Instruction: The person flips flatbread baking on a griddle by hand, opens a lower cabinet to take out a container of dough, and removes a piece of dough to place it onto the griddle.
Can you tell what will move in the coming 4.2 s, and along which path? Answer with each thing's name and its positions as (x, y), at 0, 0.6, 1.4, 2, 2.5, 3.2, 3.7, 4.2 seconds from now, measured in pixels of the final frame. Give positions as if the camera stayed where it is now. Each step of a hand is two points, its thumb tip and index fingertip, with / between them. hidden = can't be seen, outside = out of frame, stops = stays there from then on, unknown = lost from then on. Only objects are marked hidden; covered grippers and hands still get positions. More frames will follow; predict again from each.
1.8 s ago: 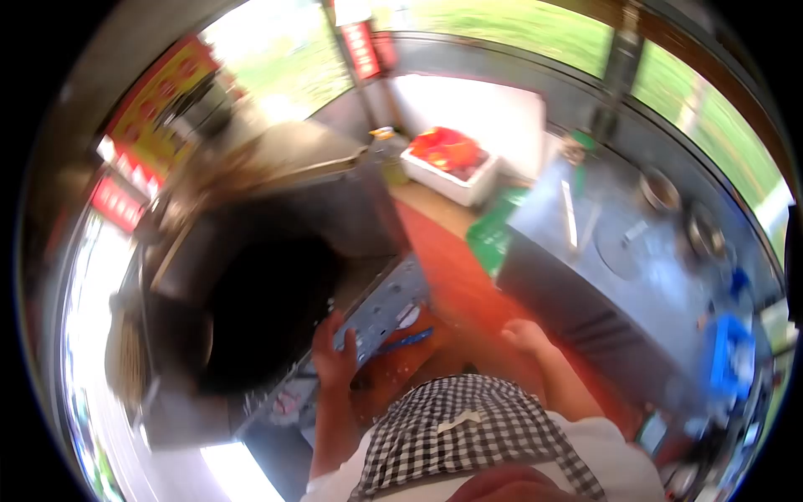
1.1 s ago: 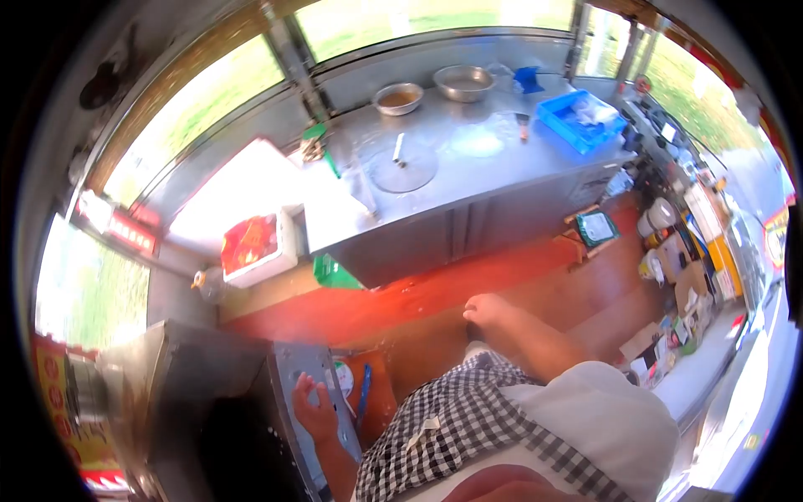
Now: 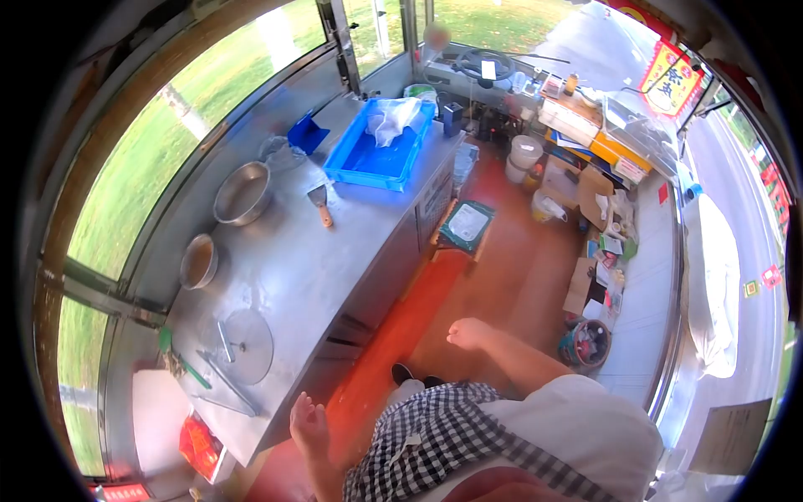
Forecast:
small black device with cable: (452, 118) (452, 118) (452, 118) (452, 118) (452, 118) (471, 111) (530, 128) (571, 152)
left hand: (319, 408)/(304, 395) (324, 314)/(318, 301) (427, 282)/(427, 282) (429, 170)/(432, 173) (410, 140)/(406, 143) (453, 120)/(443, 121) (490, 124)/(482, 122) (496, 133)/(491, 130)
right hand: (451, 338)/(455, 338) (469, 307)/(475, 312) (479, 276)/(472, 281) (484, 179)/(486, 188) (454, 114)/(469, 111) (476, 105)/(483, 99) (532, 125)/(537, 120) (569, 151)/(577, 150)

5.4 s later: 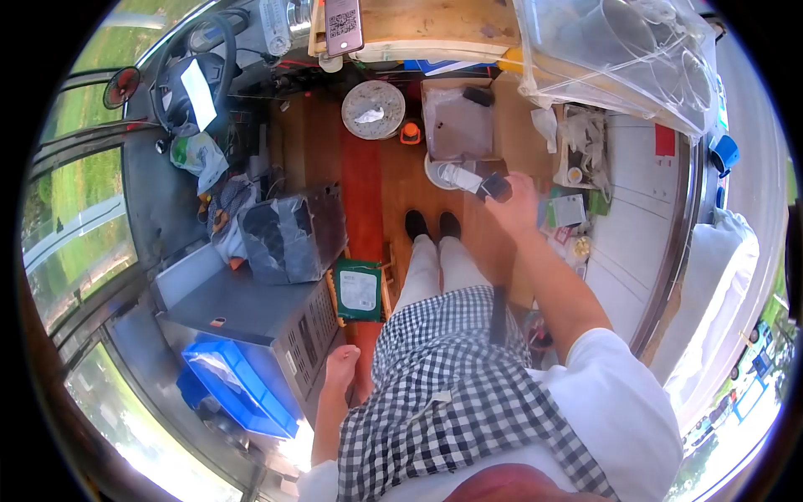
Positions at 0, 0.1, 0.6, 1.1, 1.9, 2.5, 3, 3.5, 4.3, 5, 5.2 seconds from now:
small black device with cable: (496, 188) (498, 177) (483, 135) (484, 112) stops
left hand: (355, 352)/(355, 350) (347, 343)/(347, 341) (366, 353)/(368, 353) (381, 345)/(382, 346) (373, 330)/(374, 333) (387, 366)/(391, 366) (372, 377)/(377, 377) (403, 428)/(408, 427) (397, 415)/(401, 414) (378, 420)/(382, 419) (381, 424)/(385, 424)
right hand: (491, 199)/(507, 181) (493, 183)/(509, 166) (477, 137)/(494, 126) (477, 114)/(494, 107) (484, 137)/(507, 128) (502, 183)/(508, 179) (522, 222)/(521, 222) (430, 245)/(430, 249) (451, 220)/(449, 219) (459, 278)/(456, 275) (475, 284)/(472, 280)

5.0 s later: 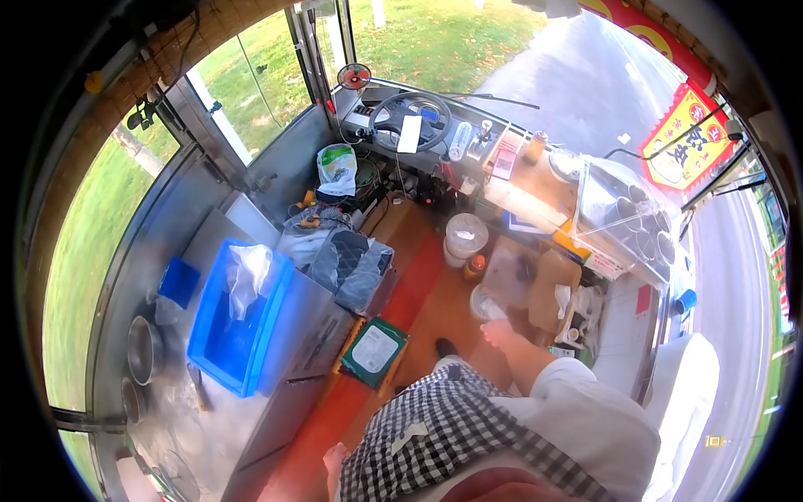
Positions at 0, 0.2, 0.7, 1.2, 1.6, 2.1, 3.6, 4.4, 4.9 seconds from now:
left hand: (341, 444)/(345, 446) (340, 451)/(344, 453) (352, 458)/(352, 461) (358, 450)/(361, 454) (376, 457)/(379, 457) (385, 451)/(389, 452) (306, 479)/(310, 481) (282, 462)/(283, 462) (210, 449)/(209, 447)
right hand: (492, 339)/(490, 337) (499, 349)/(497, 347) (466, 327)/(469, 330) (489, 330)/(487, 329) (479, 316)/(479, 314) (481, 308)/(479, 307) (409, 348)/(407, 350) (393, 326)/(396, 328) (363, 361)/(366, 361)

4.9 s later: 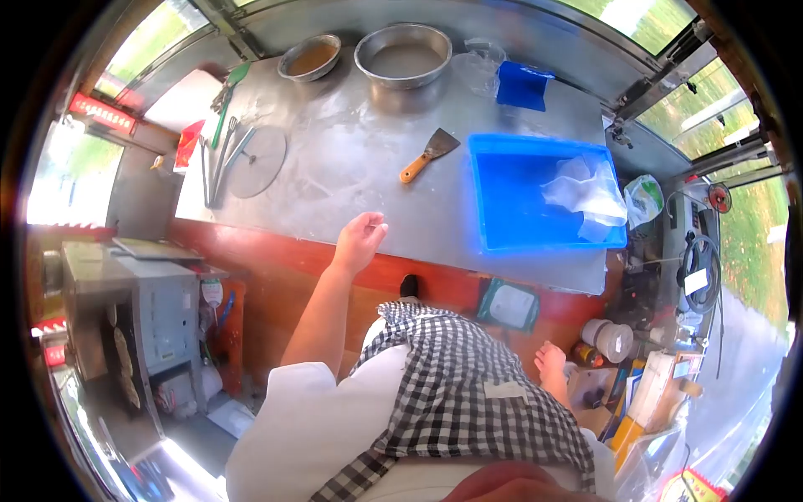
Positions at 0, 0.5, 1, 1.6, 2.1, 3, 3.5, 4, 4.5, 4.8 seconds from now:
left hand: (384, 228)/(379, 221) (362, 208)/(361, 201) (392, 200)/(391, 194) (460, 202)/(456, 196) (424, 180)/(417, 174) (412, 157)/(411, 154) (401, 165)/(398, 161) (399, 169)/(397, 164) stops
right hand: (546, 341)/(544, 342) (562, 288)/(561, 287) (570, 240)/(567, 243) (577, 247)/(574, 249) (572, 243)/(571, 244) (581, 271)/(574, 274) (585, 264)/(578, 265) stops

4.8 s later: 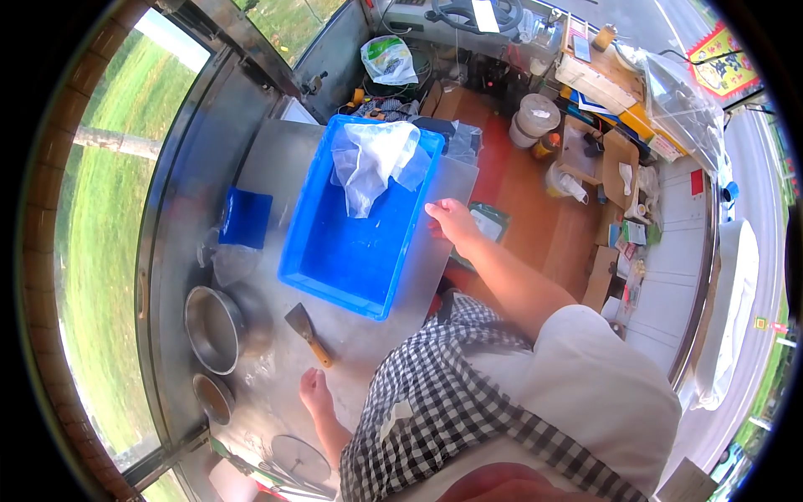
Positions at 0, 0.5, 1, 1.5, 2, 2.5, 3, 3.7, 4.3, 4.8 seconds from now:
blue plastic crate: (361, 216) (361, 216) (361, 213) (365, 206) (341, 234) stops
left hand: (320, 372)/(314, 370) (324, 371)/(319, 368) (329, 365)/(324, 363) (331, 366)/(327, 365) (330, 378)/(326, 377) (328, 387)/(324, 385) (329, 409)/(326, 407) (382, 457)/(380, 457) (396, 490)/(395, 487) (414, 499)/(414, 498)
right hand: (429, 205)/(430, 210) (421, 206)/(423, 212) (413, 207)/(413, 212) (419, 205)/(421, 211) (428, 199)/(430, 203) (410, 182)/(413, 180) (358, 216)/(360, 214) (298, 283)/(302, 284) (301, 391)/(302, 386) (309, 426)/(308, 422)

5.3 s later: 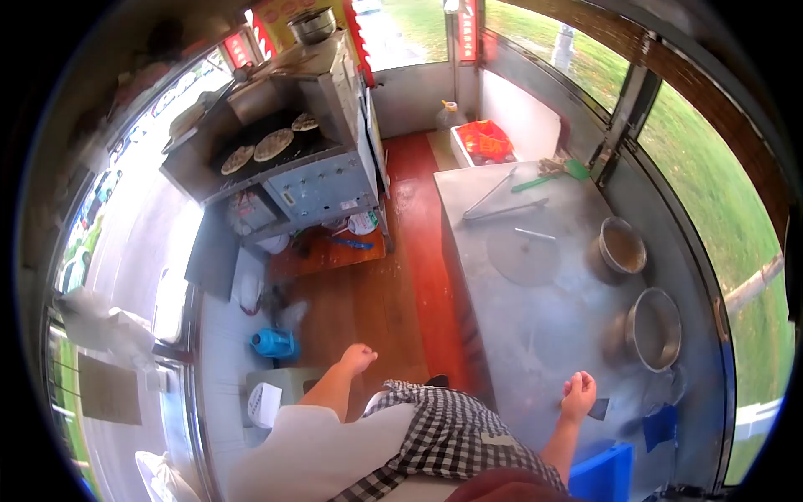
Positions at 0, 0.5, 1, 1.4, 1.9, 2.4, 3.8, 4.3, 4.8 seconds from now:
round flatbread: (237, 159) (237, 159) (237, 159) (237, 159) (237, 159) (237, 159) (254, 143) (257, 139) (260, 137)
left hand: (376, 355)/(370, 356) (361, 388)/(359, 393) (364, 361)/(361, 365) (344, 356)/(343, 361) (311, 351)/(311, 356) (302, 345)/(303, 350) (265, 147)/(260, 144) stops
right hand: (578, 375)/(580, 373) (576, 377)/(577, 376) (572, 362)/(573, 360) (543, 327)/(545, 325) (474, 293)/(477, 292) (433, 259)/(437, 259) (338, 180)/(343, 183) (339, 186)/(344, 190) (346, 186)/(351, 189)

